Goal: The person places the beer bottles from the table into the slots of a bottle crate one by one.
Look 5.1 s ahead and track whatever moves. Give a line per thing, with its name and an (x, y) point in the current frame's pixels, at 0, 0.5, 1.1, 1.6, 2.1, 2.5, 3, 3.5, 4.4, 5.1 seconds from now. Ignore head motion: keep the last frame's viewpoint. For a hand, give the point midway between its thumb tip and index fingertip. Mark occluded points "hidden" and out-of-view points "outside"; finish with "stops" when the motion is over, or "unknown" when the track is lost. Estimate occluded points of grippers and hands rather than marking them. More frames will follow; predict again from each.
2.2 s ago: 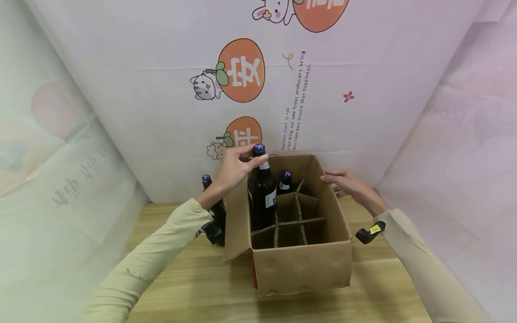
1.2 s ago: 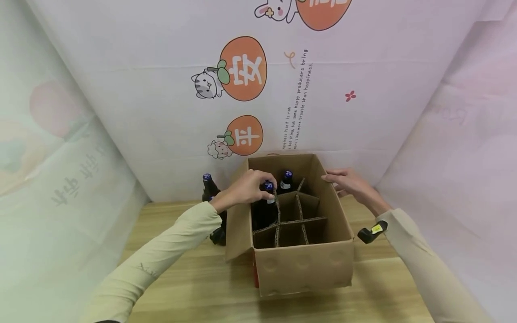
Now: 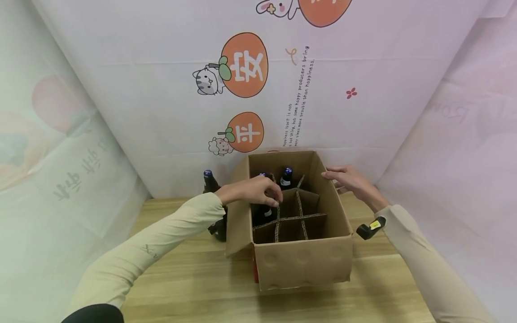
brown beer bottle with blue cap: (220, 227) (220, 227) (220, 227) (220, 227) (220, 227) (216, 217) (218, 217) (218, 216) (210, 205) (204, 184)
left hand: (285, 204) (278, 180) (251, 172) (234, 181) (230, 197) (227, 200) (225, 201) (221, 199) (207, 178) (203, 149)

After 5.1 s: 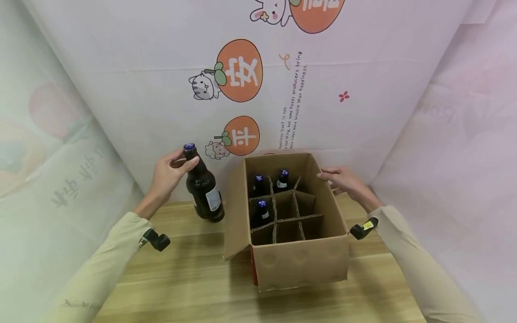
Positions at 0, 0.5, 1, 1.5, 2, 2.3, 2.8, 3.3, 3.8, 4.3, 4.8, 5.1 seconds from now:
brown beer bottle with blue cap: (203, 185) (216, 161) (243, 153) (265, 155) (286, 182) (288, 182) (290, 184) (296, 190) (294, 185) (297, 193) (300, 193) (295, 191)
left hand: (200, 152) (215, 125) (250, 115) (274, 119) (298, 147) (301, 151) (306, 161) (317, 170) (311, 162) (322, 171) (326, 178) (314, 171)

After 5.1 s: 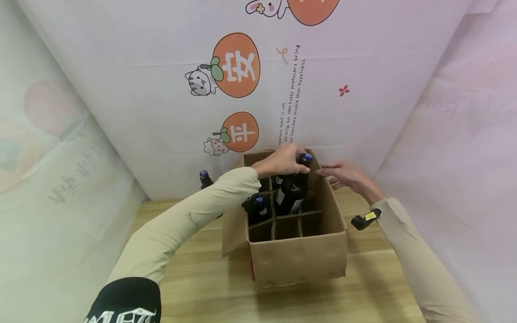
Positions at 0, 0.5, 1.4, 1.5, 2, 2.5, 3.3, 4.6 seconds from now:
brown beer bottle with blue cap: (292, 188) (286, 201) stops
brown beer bottle with blue cap: (206, 182) (206, 182) (206, 182) (206, 182) (206, 182) (206, 182) (206, 182) (208, 197)
left hand: (313, 168) (296, 193) (297, 200) (297, 200) (295, 173) (273, 157) (221, 167) (214, 178)

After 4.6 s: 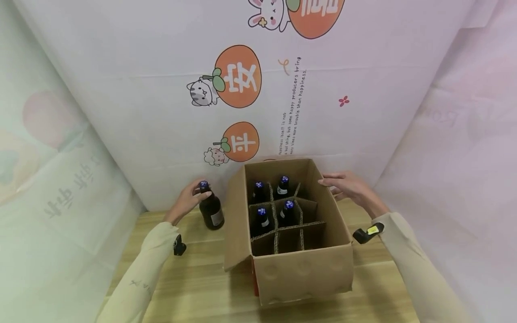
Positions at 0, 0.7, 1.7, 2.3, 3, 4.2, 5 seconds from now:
brown beer bottle with blue cap: (210, 207) (210, 207) (206, 192) (202, 168) (249, 162) (296, 221) (291, 242)
left hand: (215, 187) (213, 186) (206, 166) (194, 137) (241, 119) (309, 193) (301, 243)

